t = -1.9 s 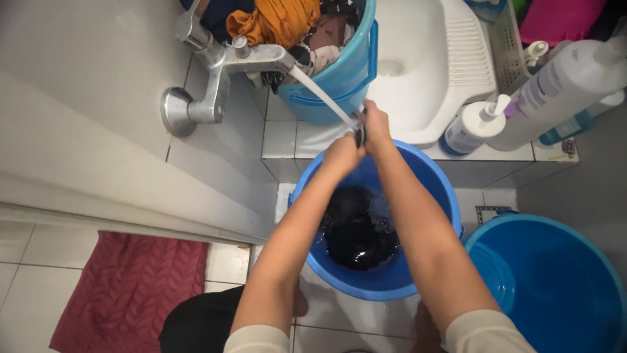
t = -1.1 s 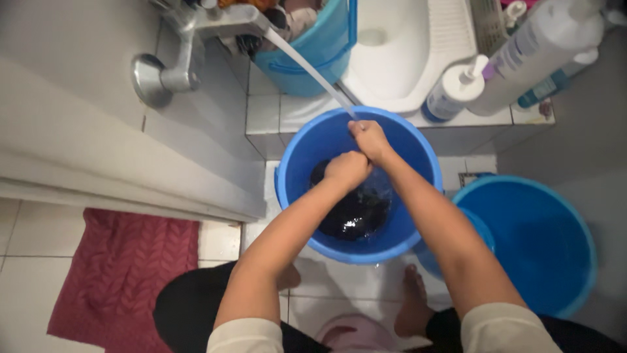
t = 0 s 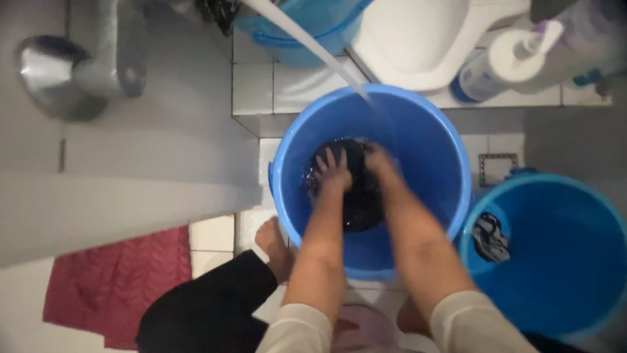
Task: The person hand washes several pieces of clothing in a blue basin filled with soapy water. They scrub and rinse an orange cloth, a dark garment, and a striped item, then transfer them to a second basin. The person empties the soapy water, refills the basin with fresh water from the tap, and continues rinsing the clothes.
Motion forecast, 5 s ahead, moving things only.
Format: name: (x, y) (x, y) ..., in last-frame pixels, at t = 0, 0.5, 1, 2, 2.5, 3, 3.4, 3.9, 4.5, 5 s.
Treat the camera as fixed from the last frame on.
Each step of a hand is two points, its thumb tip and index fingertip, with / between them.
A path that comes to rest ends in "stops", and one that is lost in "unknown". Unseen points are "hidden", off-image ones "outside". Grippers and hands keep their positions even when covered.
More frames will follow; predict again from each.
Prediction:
black garment: (353, 176) (348, 171) (356, 176) (364, 164) (380, 178) (364, 160) (372, 163) (384, 190) (352, 160) (358, 170)
left hand: (348, 177)/(341, 150) (361, 184)/(340, 161) (337, 172)/(335, 165) (397, 129)/(391, 123) (354, 170)/(340, 143) (340, 157)/(349, 143) (349, 195)/(321, 148) (378, 191)/(372, 162) (341, 170)/(348, 148) (357, 178)/(349, 144)
right hand: (354, 154)/(349, 143) (360, 170)/(370, 163) (365, 152)/(366, 149) (370, 214)/(385, 171) (424, 147)/(419, 147) (390, 179)/(386, 150) (417, 145)/(414, 138) (390, 177)/(395, 159) (387, 156)/(384, 156) (367, 167)/(376, 140)

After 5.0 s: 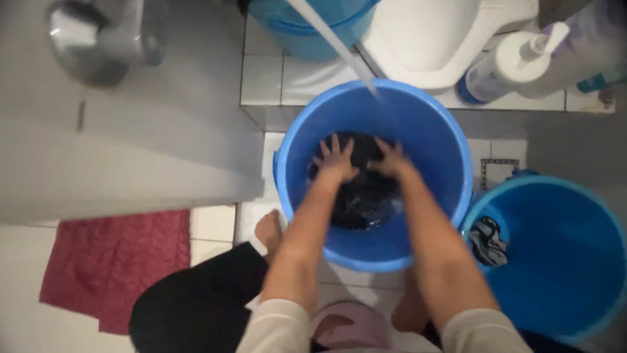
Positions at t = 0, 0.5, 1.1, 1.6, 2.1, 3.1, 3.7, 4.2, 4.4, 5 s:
black garment: (361, 169) (356, 173) (372, 153) (406, 133) (375, 169) (383, 179) (401, 181) (422, 204) (406, 211) (417, 191)
left hand: (359, 174)/(352, 140) (359, 188)/(349, 166) (360, 184)/(341, 147) (348, 183)/(343, 144) (363, 195)/(338, 142) (328, 161)/(378, 170) (383, 171)/(403, 181) (412, 215)/(405, 214) (408, 218)/(402, 203) (371, 169)/(410, 154)
right hand: (369, 164)/(379, 139) (359, 184)/(373, 171) (378, 127)/(382, 112) (432, 112)/(440, 92) (396, 163)/(397, 150) (394, 205)/(386, 171) (434, 145)/(412, 133) (424, 178)/(422, 160) (398, 194)/(404, 177) (431, 208)/(455, 199)

